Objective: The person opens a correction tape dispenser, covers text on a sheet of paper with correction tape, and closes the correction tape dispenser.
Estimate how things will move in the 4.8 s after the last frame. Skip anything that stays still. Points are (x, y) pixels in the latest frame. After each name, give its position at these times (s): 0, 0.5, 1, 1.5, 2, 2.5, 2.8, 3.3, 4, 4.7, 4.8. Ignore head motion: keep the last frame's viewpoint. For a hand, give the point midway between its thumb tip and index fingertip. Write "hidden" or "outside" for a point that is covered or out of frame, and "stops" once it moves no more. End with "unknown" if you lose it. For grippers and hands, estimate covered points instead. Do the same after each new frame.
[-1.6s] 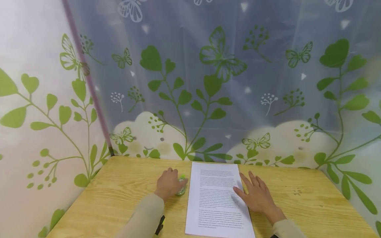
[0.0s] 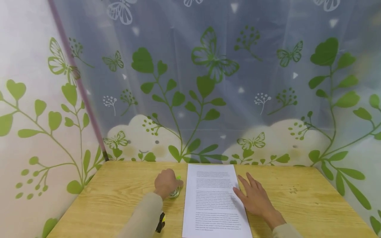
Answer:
green correction tape dispenser: (176, 189) (177, 176) (185, 171) (194, 174) (202, 179) (208, 184) (211, 184) (212, 185) (216, 185) (217, 182) (217, 182)
left hand: (178, 180) (181, 170) (183, 161) (188, 164) (195, 171) (201, 176) (203, 176) (207, 178) (210, 180) (200, 173) (200, 173)

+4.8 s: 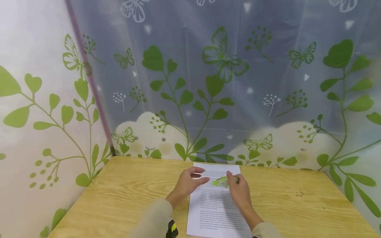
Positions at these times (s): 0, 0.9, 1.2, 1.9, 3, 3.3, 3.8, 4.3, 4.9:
green correction tape dispenser: (223, 182) (221, 182) (221, 183) (221, 186) (220, 188) (222, 187) (224, 189) (224, 190) (227, 183)
left hand: (206, 172) (211, 180) (211, 183) (212, 188) (215, 189) (201, 183) (197, 191) (199, 193) (199, 194)
right hand: (227, 172) (224, 172) (225, 173) (226, 176) (226, 178) (227, 178) (229, 180) (229, 180) (229, 174)

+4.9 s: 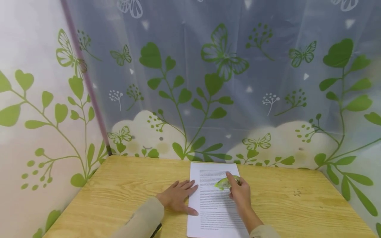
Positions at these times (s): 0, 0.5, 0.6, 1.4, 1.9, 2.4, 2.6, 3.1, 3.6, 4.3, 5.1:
green correction tape dispenser: (226, 183) (212, 181) stops
right hand: (228, 174) (210, 174) (209, 175) (207, 177) stops

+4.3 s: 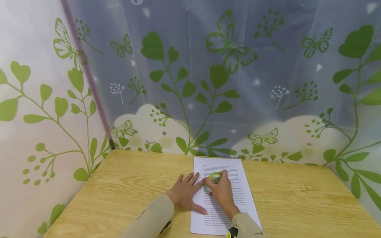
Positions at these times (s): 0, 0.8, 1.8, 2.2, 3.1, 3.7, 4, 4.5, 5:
green correction tape dispenser: (214, 178) (215, 179) (218, 178) (219, 178) (222, 179) (224, 179) (225, 179) (227, 180) (229, 180)
right hand: (210, 174) (211, 174) (214, 174) (215, 174) (218, 174) (220, 174) (221, 175) (223, 175) (225, 175)

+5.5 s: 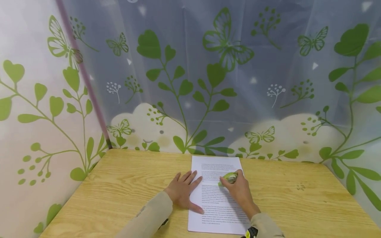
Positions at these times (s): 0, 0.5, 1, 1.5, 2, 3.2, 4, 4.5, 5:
green correction tape dispenser: (229, 178) (232, 179) (234, 178) (236, 179) (237, 179) (242, 179) (245, 179) stops
right hand: (225, 174) (227, 174) (229, 174) (231, 174) (232, 174) (236, 175) (239, 175) stops

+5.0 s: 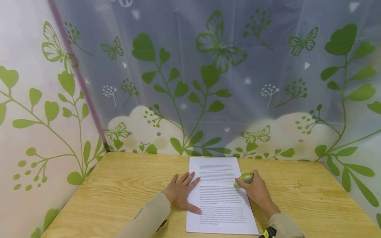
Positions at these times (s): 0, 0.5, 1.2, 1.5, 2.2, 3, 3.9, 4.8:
green correction tape dispenser: (245, 179) (246, 179) (247, 179) (247, 179) (249, 179) (214, 179) stops
right hand: (239, 175) (240, 175) (241, 175) (242, 175) (244, 172) (210, 172) (210, 173) (207, 174)

